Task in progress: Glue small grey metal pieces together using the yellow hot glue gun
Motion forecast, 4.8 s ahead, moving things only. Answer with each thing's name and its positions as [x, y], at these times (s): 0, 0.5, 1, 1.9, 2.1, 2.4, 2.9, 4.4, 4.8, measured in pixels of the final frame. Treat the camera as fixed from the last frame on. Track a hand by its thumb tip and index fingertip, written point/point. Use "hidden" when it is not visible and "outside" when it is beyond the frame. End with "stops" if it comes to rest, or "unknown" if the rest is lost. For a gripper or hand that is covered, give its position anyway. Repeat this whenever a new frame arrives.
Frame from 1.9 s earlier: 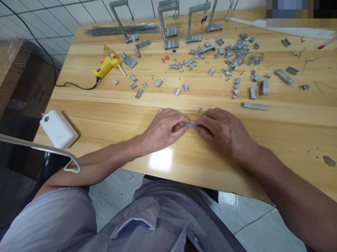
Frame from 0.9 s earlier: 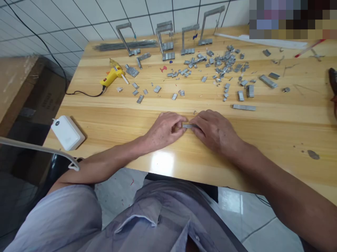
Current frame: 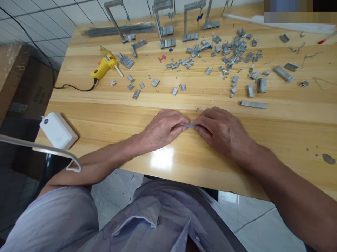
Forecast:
long grey metal strip: [191, 125] [191, 125] [191, 125] [193, 126] [193, 126] [194, 126] [194, 126] [200, 126] [201, 126]
left hand: [186, 126]/[188, 126] [187, 125]/[188, 127] [187, 126]/[189, 125] [186, 131]/[189, 127] [186, 133]/[190, 126] [192, 146]/[190, 126] [191, 134]/[190, 127] [191, 129]/[189, 133] [192, 129]/[189, 133]
right hand: [197, 125]/[194, 128] [196, 125]/[194, 130] [196, 125]/[195, 130] [195, 127]/[194, 129] [195, 126]/[193, 129] [195, 126]/[195, 129] [196, 126]/[196, 129] [209, 89]/[208, 94] [252, 75]/[252, 79]

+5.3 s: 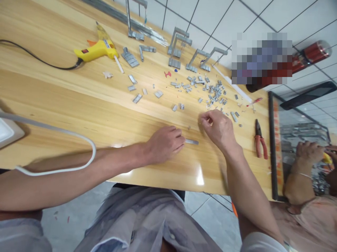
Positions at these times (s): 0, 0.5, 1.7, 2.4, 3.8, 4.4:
left hand: [184, 142]/[179, 144] [184, 143]/[179, 145] [184, 142]/[180, 144] [179, 139]/[180, 136] [181, 139]/[177, 140] [183, 141]/[184, 137]
right hand: [204, 119]/[201, 119] [202, 111]/[200, 113] [199, 118]/[193, 117] [199, 134]/[199, 134] [192, 141]/[190, 144] [196, 140]/[193, 144]

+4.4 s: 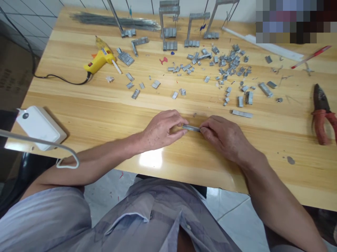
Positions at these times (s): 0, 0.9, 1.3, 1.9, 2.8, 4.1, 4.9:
long grey metal strip: [192, 128] [194, 127] [194, 127] [194, 127] [195, 131] [192, 132] [265, 108]
right hand: [202, 127]/[201, 133] [201, 131]/[198, 125] [203, 130]/[200, 128] [203, 129]/[202, 127] [212, 122]/[208, 124] [194, 131]/[192, 131] [266, 112]/[265, 112]

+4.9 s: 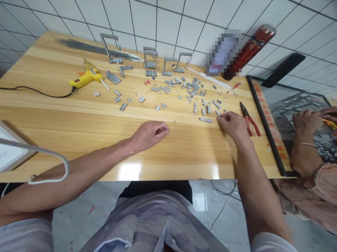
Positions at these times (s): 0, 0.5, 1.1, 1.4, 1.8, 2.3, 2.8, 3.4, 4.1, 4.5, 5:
shorter grey metal strip: [206, 120] [206, 120] [167, 122] [169, 123] [170, 125] [168, 125] [170, 127] [171, 125] [170, 127] [171, 126] [171, 129]
left hand: [168, 131]/[166, 133] [167, 132]/[164, 134] [170, 126]/[167, 123] [170, 125]/[167, 125] [170, 126]/[166, 125] [169, 127]/[166, 125] [171, 130]/[166, 132] [168, 130]/[171, 126] [169, 131]/[169, 125] [166, 128]/[166, 125] [160, 118]/[159, 115]
right hand: [220, 119]/[220, 119] [210, 122]/[209, 122] [173, 126]/[172, 127] [173, 126]/[174, 133] [173, 128]/[172, 134] [172, 131]/[169, 134] [169, 134]/[169, 138] [173, 128]/[172, 130] [172, 131]/[167, 128] [173, 131]/[170, 126] [172, 131]/[169, 129]

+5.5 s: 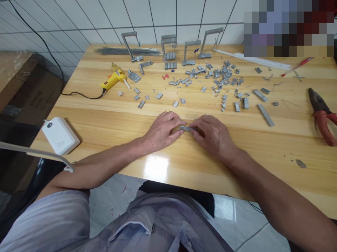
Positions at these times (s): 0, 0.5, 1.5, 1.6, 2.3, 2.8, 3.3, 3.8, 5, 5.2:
yellow hot glue gun: [114, 78] [114, 78] [114, 78] [114, 78] [114, 78] [114, 78] [114, 78] [114, 78] [115, 77] [103, 63]
shorter grey metal strip: [187, 128] [185, 135] [187, 135] [186, 136] [185, 135] [184, 135] [182, 135] [186, 135] stops
left hand: [183, 130]/[187, 126] [180, 120]/[179, 126] [185, 136]/[184, 137] [185, 136]/[183, 137] [183, 135]/[182, 136] [184, 136]/[184, 136] [181, 137]/[181, 136] [181, 137]/[181, 137] [112, 88]/[110, 80] [105, 78]/[104, 72]
right hand: [192, 129]/[189, 130] [191, 136]/[189, 138] [193, 135]/[191, 137] [193, 135]/[191, 137] [191, 136]/[190, 134] [188, 135]/[189, 139] [187, 136]/[189, 138] [188, 136]/[188, 136] stops

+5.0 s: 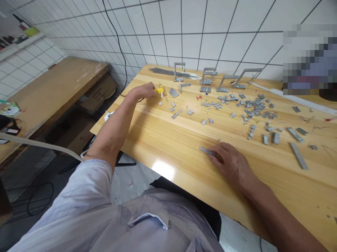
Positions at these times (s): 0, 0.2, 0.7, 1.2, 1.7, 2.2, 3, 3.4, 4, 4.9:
yellow hot glue gun: [159, 90] [155, 81] [176, 115] [180, 140] stops
left hand: [155, 98]/[155, 92] [154, 91]/[154, 86] [171, 121]/[169, 121] [178, 144]/[174, 142] [180, 145]/[177, 143] [180, 145]/[179, 142] [180, 145]/[177, 143] [180, 145]/[175, 144] [180, 145]/[180, 145] [182, 145]/[176, 147]
right hand: [211, 153]/[209, 154] [211, 153]/[209, 154] [210, 151]/[207, 148] stops

